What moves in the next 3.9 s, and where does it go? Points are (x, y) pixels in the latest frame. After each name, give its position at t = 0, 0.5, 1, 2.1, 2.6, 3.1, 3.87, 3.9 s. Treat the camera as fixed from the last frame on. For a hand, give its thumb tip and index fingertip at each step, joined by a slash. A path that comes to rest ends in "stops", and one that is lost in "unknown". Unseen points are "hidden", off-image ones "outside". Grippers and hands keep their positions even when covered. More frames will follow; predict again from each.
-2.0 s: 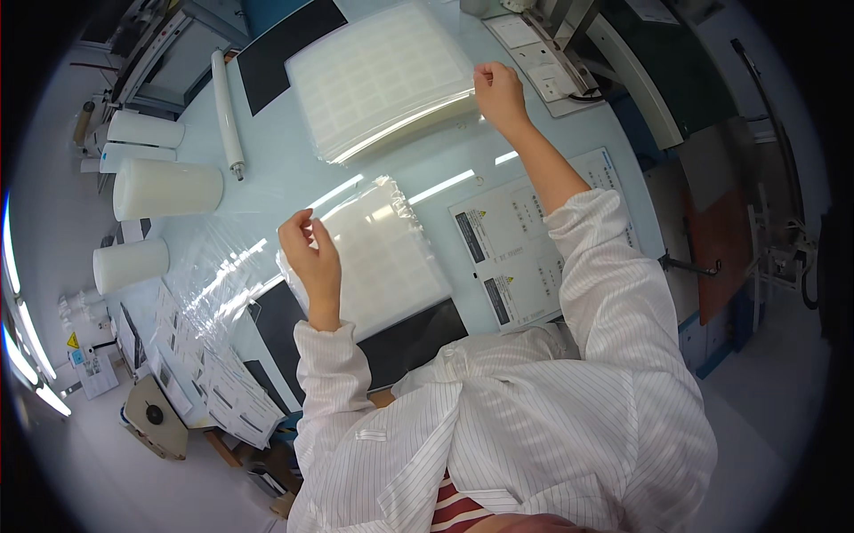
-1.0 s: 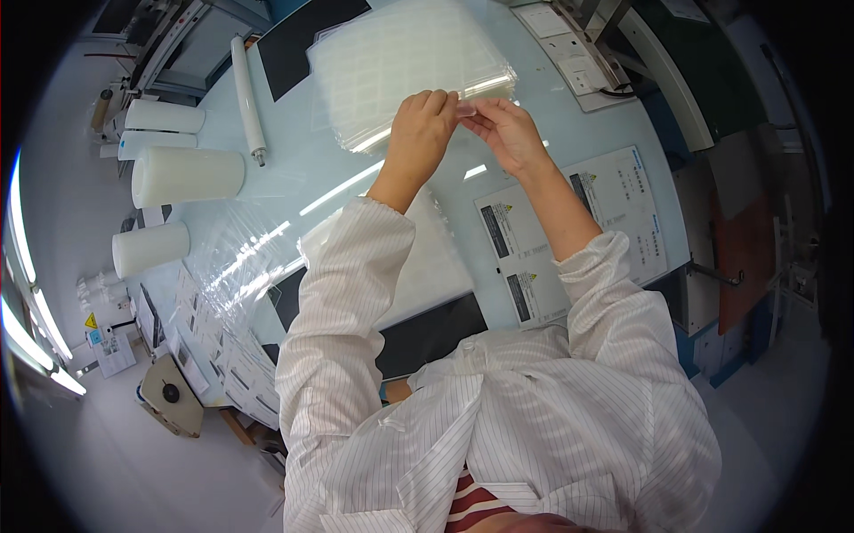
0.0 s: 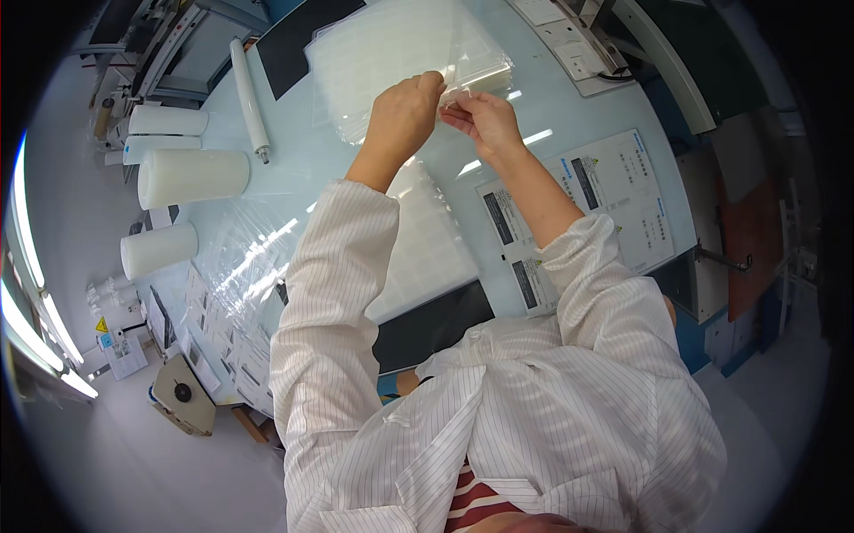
clear plastic sheet with grid pattern: (404, 64) (386, 67) (382, 90) (356, 225) (381, 250) (343, 269) stops
clear plastic sheet with grid pattern: hidden hidden hidden (407, 56) (407, 56) (401, 59) (384, 67) (386, 66)
thin transparent protective film: (404, 64) (169, 120) (201, 279) (235, 270) hidden hidden hidden hidden
left hand: (434, 90)/(432, 88) (135, 136)/(143, 126) (172, 305)/(172, 299) (320, 255)/(324, 258) (337, 294)/(336, 296) (350, 207)/(340, 195) (460, 93)/(454, 69) (461, 99)/(458, 76)
right hand: (461, 92)/(452, 97) (491, 93)/(486, 100) (512, 92)/(505, 94) (480, 229)/(468, 196) (468, 268)/(467, 233) (496, 57)/(512, 48) (484, 74)/(481, 77) (488, 78)/(479, 82)

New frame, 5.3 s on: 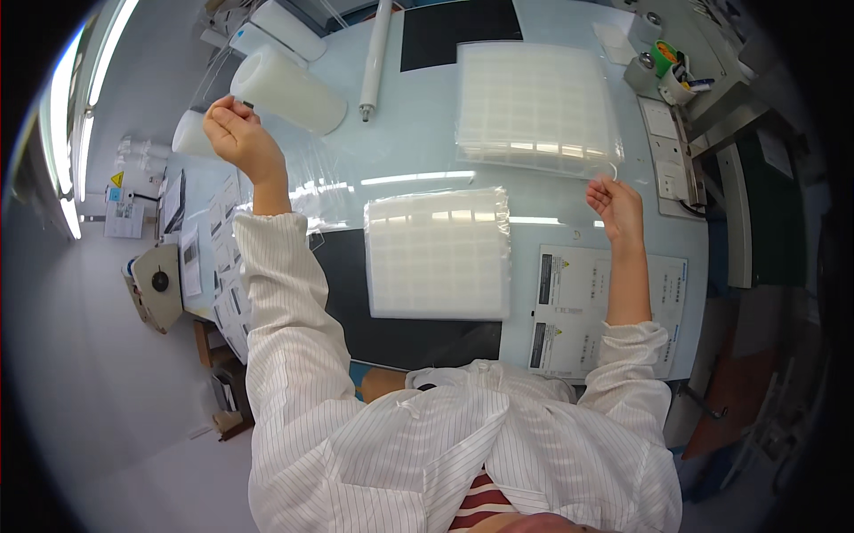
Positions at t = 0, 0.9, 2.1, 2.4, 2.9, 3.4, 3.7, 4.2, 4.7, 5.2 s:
clear plastic sheet with grid pattern: (536, 111) (530, 141) (442, 254) stops
clear plastic sheet with grid pattern: hidden hidden (569, 119) (539, 93) (511, 90) (485, 96) (496, 111) (523, 104) (595, 128) (573, 116)
thin transparent protective film: (274, 73) (281, 202) hidden hidden hidden hidden hidden hidden hidden hidden
thin transparent protective film: hidden hidden hidden hidden hidden hidden hidden hidden (550, 114) (464, 5)
left hand: (218, 110)/(234, 102) (443, 126)/(447, 138) (370, 252)/(363, 241) (437, 170)/(432, 154) (450, 119)/(441, 113) (554, 162)/(550, 136) (574, 197)/(575, 184) (568, 183)/(574, 176) (570, 185)/(579, 180) (389, 3)/(416, 5)
right hand: (604, 174)/(599, 180) (602, 202)/(594, 198) (614, 157)/(624, 151) (610, 145)/(620, 140) (598, 157)/(607, 161) (601, 173)/(598, 168) (601, 182)/(586, 174) (596, 173)/(578, 167) (593, 180)/(573, 165) (591, 180)/(575, 174)

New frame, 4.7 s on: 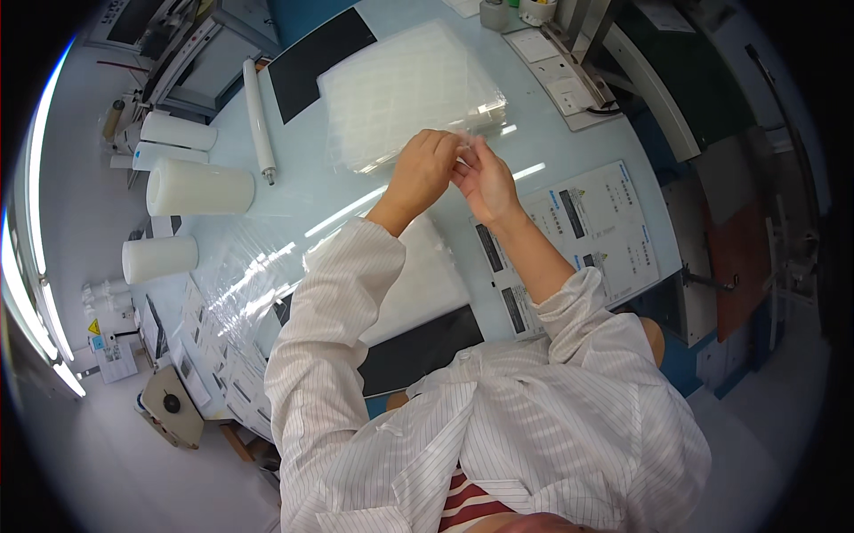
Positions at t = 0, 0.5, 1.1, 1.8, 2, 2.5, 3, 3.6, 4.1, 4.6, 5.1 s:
clear plastic sheet with grid pattern: (411, 100) (410, 99) (424, 110) (418, 136) (399, 228) (385, 272) stops
clear plastic sheet with grid pattern: hidden hidden hidden hidden (402, 101) (402, 101) (410, 97) (411, 111) (417, 107) (405, 124) (403, 128)
thin transparent protective film: (411, 100) (277, 55) (209, 297) (233, 307) hidden hidden hidden hidden hidden hidden hidden
thin transparent protective film: hidden hidden hidden hidden hidden hidden hidden (410, 111) (394, 79) (201, 261) (230, 300)
left hand: (459, 154)/(465, 145) (215, 92)/(239, 79) (170, 344)/(174, 330) (338, 192)/(346, 199) (319, 261)/(324, 262) (327, 314)/(327, 316) (389, 187)/(385, 172) (461, 166)/(463, 152) (334, 96)/(340, 98) (139, 282)/(148, 273) (284, 250)/(280, 242)
right hand: (480, 137)/(455, 134) (481, 138)/(466, 140) (507, 125)/(499, 129) (498, 159)/(488, 152) (478, 238)/(469, 226) (461, 279)/(470, 263) (487, 116)/(484, 121) (486, 150)/(472, 148) (465, 146)/(457, 154) (493, 141)/(487, 145) (499, 146)/(493, 140)

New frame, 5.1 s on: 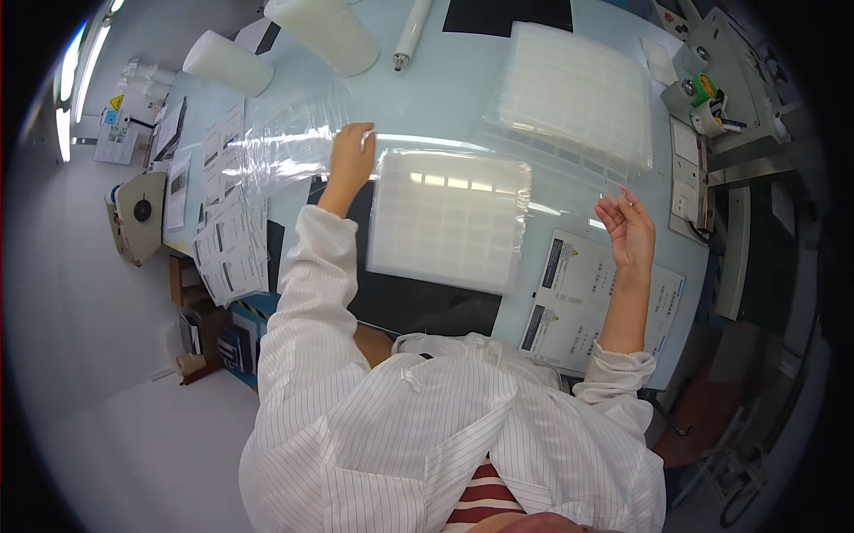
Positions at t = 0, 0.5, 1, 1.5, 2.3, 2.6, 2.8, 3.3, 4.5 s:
clear plastic sheet with grid pattern: (571, 123) (507, 186) (449, 216) (463, 230) stops
thin transparent protective film: hidden hidden hidden hidden hidden hidden hidden (583, 102) (302, 101)
left hand: (380, 132)/(380, 122) (424, 170)/(424, 176) (371, 237)/(370, 239) (463, 171)/(464, 156) (589, 160)/(605, 151) (589, 174)/(599, 170) (581, 174)/(598, 171) (586, 185)/(592, 178) (236, 101)/(239, 95)
right hand: (626, 199)/(622, 190) (567, 248)/(578, 221) (523, 268)/(539, 249) (638, 160)/(646, 161) (611, 164)/(602, 161) (611, 181)/(603, 171) (608, 183)/(604, 168) (612, 187)/(606, 172) (642, 187)/(633, 184)

